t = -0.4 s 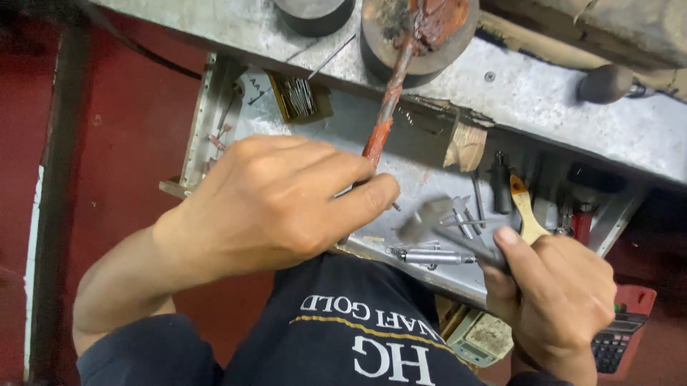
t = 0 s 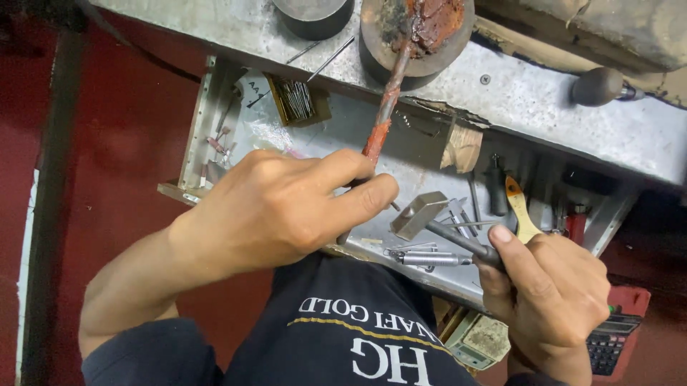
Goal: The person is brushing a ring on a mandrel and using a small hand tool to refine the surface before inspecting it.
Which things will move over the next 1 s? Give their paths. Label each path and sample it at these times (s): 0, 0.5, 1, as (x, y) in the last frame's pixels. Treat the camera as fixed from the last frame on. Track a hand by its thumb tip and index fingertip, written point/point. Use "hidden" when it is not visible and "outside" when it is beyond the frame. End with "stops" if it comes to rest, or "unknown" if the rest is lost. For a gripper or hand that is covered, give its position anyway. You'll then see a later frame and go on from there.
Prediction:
orange-stained ring mandrel: (381, 127) (379, 135) (317, 153)
small metal hammer: (456, 237) (564, 144) (403, 9)
left hand: (355, 161)/(374, 186) (363, 271)/(357, 262) (285, 242)/(303, 229)
right hand: (489, 267)/(498, 231) (545, 140)/(545, 134) (386, 74)/outside

